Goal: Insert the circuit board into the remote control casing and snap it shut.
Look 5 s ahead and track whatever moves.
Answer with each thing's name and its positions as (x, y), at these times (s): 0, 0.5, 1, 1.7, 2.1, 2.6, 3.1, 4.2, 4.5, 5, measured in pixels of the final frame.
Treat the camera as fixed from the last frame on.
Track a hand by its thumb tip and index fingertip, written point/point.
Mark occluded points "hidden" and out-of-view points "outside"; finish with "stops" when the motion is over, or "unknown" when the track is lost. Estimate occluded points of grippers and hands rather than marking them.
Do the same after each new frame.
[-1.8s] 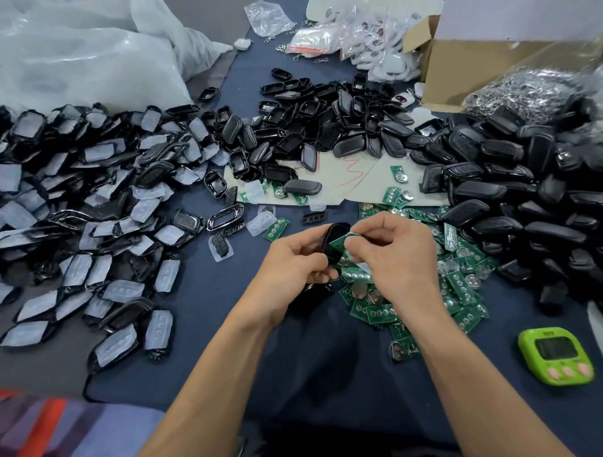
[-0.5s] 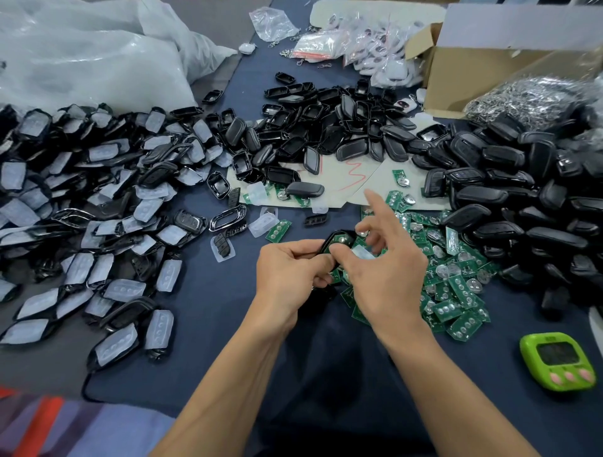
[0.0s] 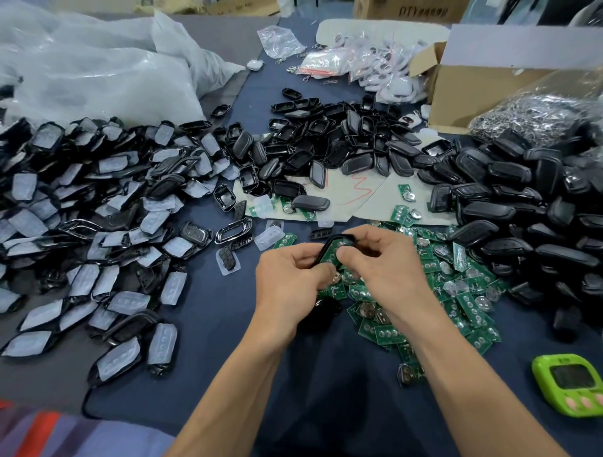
black remote back casing: (334, 251) (260, 248) (150, 257) (192, 255) (297, 263) (296, 249) (305, 254) (310, 261) (318, 259) (325, 253)
green circuit board: (334, 253) (259, 245) (148, 254) (190, 252) (296, 256) (297, 248) (308, 253) (311, 260) (317, 256) hidden
black remote front cover with button pad: (177, 248) (177, 248) (178, 250) (221, 245) (314, 268) (322, 253) (329, 259) (339, 259) (333, 257) (333, 253)
left hand: (334, 271)/(340, 246) (263, 252)/(254, 236) (154, 259)/(140, 246) (198, 261)/(179, 232) (294, 274)/(304, 235) (313, 259)/(311, 229) (317, 267)/(326, 243) (312, 269)/(325, 253) (316, 265)/(331, 248) (319, 264)/(337, 242)
right hand: (337, 253)/(337, 245) (306, 227)/(291, 224) (198, 239)/(192, 242) (252, 235)/(228, 236) (326, 253)/(311, 250) (341, 248)/(340, 265) (337, 258)/(348, 245) (334, 277)/(335, 256) (329, 278)/(331, 254) (326, 269)/(332, 245)

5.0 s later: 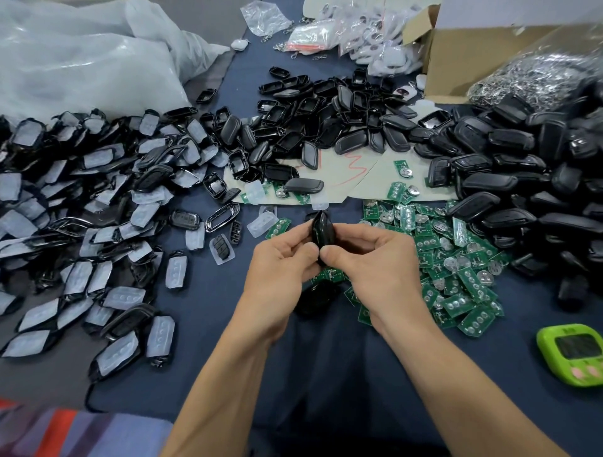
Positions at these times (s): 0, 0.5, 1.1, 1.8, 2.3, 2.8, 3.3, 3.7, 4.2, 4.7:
black remote back casing: (318, 236) (319, 251) (317, 251) (324, 246) (328, 248) (322, 258) (318, 246) (316, 243) (441, 183) hidden
black remote front cover with button pad: (325, 235) (324, 249) (319, 248) (324, 243) (328, 245) (323, 256) (319, 243) (317, 241) (441, 181) hidden
left hand: (313, 248)/(330, 224) (311, 259)/(321, 230) (304, 241)/(320, 235) (313, 247)/(320, 225) (320, 249)/(321, 229) (313, 240)/(325, 230) (309, 220)/(332, 228) (297, 215)/(330, 234) (278, 222)/(303, 222) (277, 220)/(286, 206)
right hand: (320, 252)/(325, 227) (318, 268)/(313, 238) (325, 248)/(317, 232) (330, 253)/(331, 234) (332, 255)/(329, 233) (321, 268)/(315, 245) (312, 265)/(308, 252) (306, 262)/(303, 251) (442, 191)/(421, 190) (329, 185)/(312, 165)

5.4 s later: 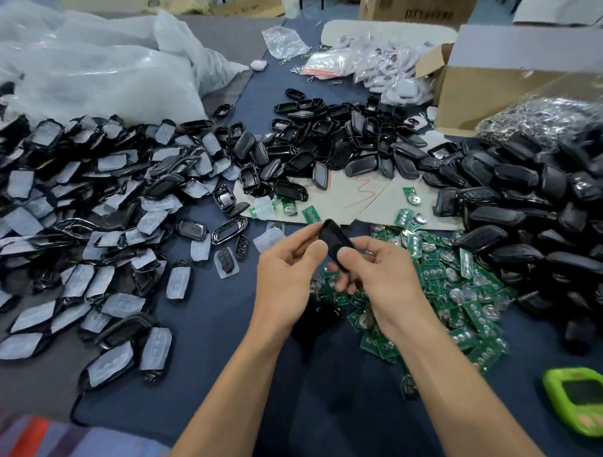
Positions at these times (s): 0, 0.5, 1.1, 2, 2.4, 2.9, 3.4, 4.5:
black remote back casing: (337, 243) (310, 260) (308, 260) (325, 275) (328, 278) (335, 275) (346, 264) (131, 259)
green circuit board: hidden hidden (350, 254) (329, 271) (332, 274) (337, 275) (345, 264) (140, 254)
left hand: (321, 243)/(322, 222) (303, 248)/(320, 229) (298, 245)/(320, 236) (322, 249)/(342, 258) (325, 259)/(344, 258) (336, 288)/(351, 265) (345, 279)/(356, 262) (144, 259)/(147, 255)
right hand: (338, 253)/(336, 251) (347, 269)/(339, 249) (356, 259)/(360, 256) (339, 259)/(331, 252) (337, 260)/(326, 255) (339, 268)/(334, 266) (347, 253)/(354, 251) (198, 251)/(198, 244)

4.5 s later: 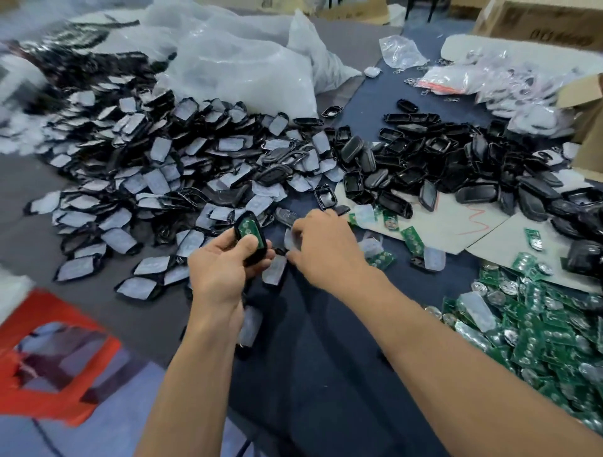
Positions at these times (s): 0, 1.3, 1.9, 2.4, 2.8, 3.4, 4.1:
black remote back casing: (250, 237) (382, 278) (399, 281) (390, 275) (403, 292) (412, 290) (418, 299)
green circuit board: (250, 234) (384, 276) (402, 281) (392, 273) (405, 290) hidden hidden
black remote front cover with button pad: (293, 240) (429, 304) (449, 291) (455, 300) (456, 303) (439, 297) (441, 305)
left hand: (251, 239)/(257, 236) (398, 300)/(405, 262) (411, 298)/(432, 280) (394, 269)/(419, 262) (402, 294)/(422, 266) (404, 291)/(419, 275) (401, 291)/(414, 276)
right hand: (295, 243)/(295, 236) (425, 283)/(417, 267) (424, 281)/(429, 303) (437, 296)/(445, 284) (435, 300)/(439, 277) (413, 308)/(420, 279) (411, 310)/(413, 269)

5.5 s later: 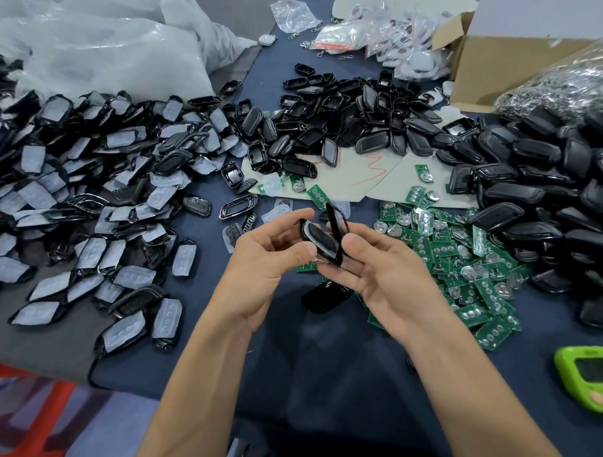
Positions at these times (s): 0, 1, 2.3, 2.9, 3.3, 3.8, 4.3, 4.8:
black remote front cover with button pad: (327, 239) (331, 234) (329, 250) (334, 252) (333, 255) (336, 255) (330, 263) (334, 254)
left hand: (315, 248)/(315, 213) (325, 233)/(327, 199) (320, 244)/(326, 230) (323, 242)/(330, 240) (324, 240)/(333, 239) (321, 246)/(332, 235) (318, 247)/(331, 240) (314, 256)/(342, 233)
right hand: (342, 242)/(332, 231) (327, 253)/(308, 230) (331, 261)/(324, 262) (334, 263)/(334, 269) (334, 258)/(331, 263) (341, 256)/(338, 256) (337, 268)/(317, 259) (335, 258)/(319, 244)

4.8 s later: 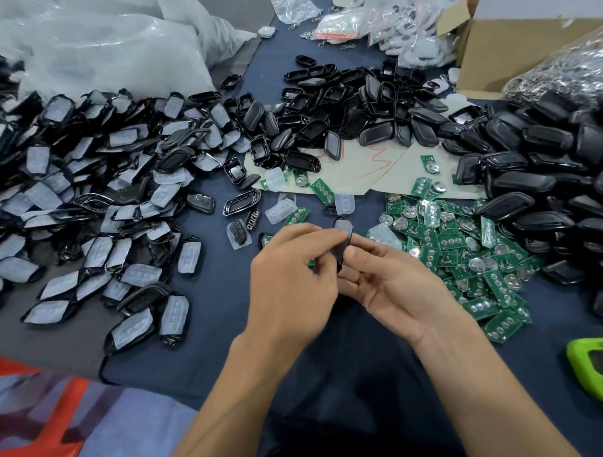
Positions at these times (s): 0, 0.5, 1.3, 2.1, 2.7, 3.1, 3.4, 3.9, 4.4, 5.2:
black remote back casing: hidden (278, 249) (309, 245) (319, 241) (318, 242) (323, 240) (319, 239) (321, 242) (318, 243) (332, 236)
green circuit board: hidden (279, 248) (308, 245) hidden hidden hidden hidden hidden hidden hidden
black remote front cover with button pad: (339, 249) (348, 236) (332, 237) (325, 239) (320, 239) (325, 238) (321, 237) (323, 240) (318, 240) (332, 233)
left hand: (319, 251)/(346, 227) (266, 235)/(234, 204) (304, 241)/(305, 212) (320, 249)/(317, 214) (317, 248)/(306, 215) (305, 236)/(304, 214) (319, 257)/(315, 209) (321, 249)/(311, 212) (303, 234)/(305, 220) (315, 236)/(320, 215)
right hand: (340, 253)/(323, 238) (351, 249)/(335, 235) (328, 253)/(323, 229) (326, 257)/(316, 223) (319, 259)/(311, 222) (322, 254)/(316, 214) (320, 254)/(311, 220) (326, 256)/(310, 220) (330, 238)/(319, 220) (340, 240)/(334, 222)

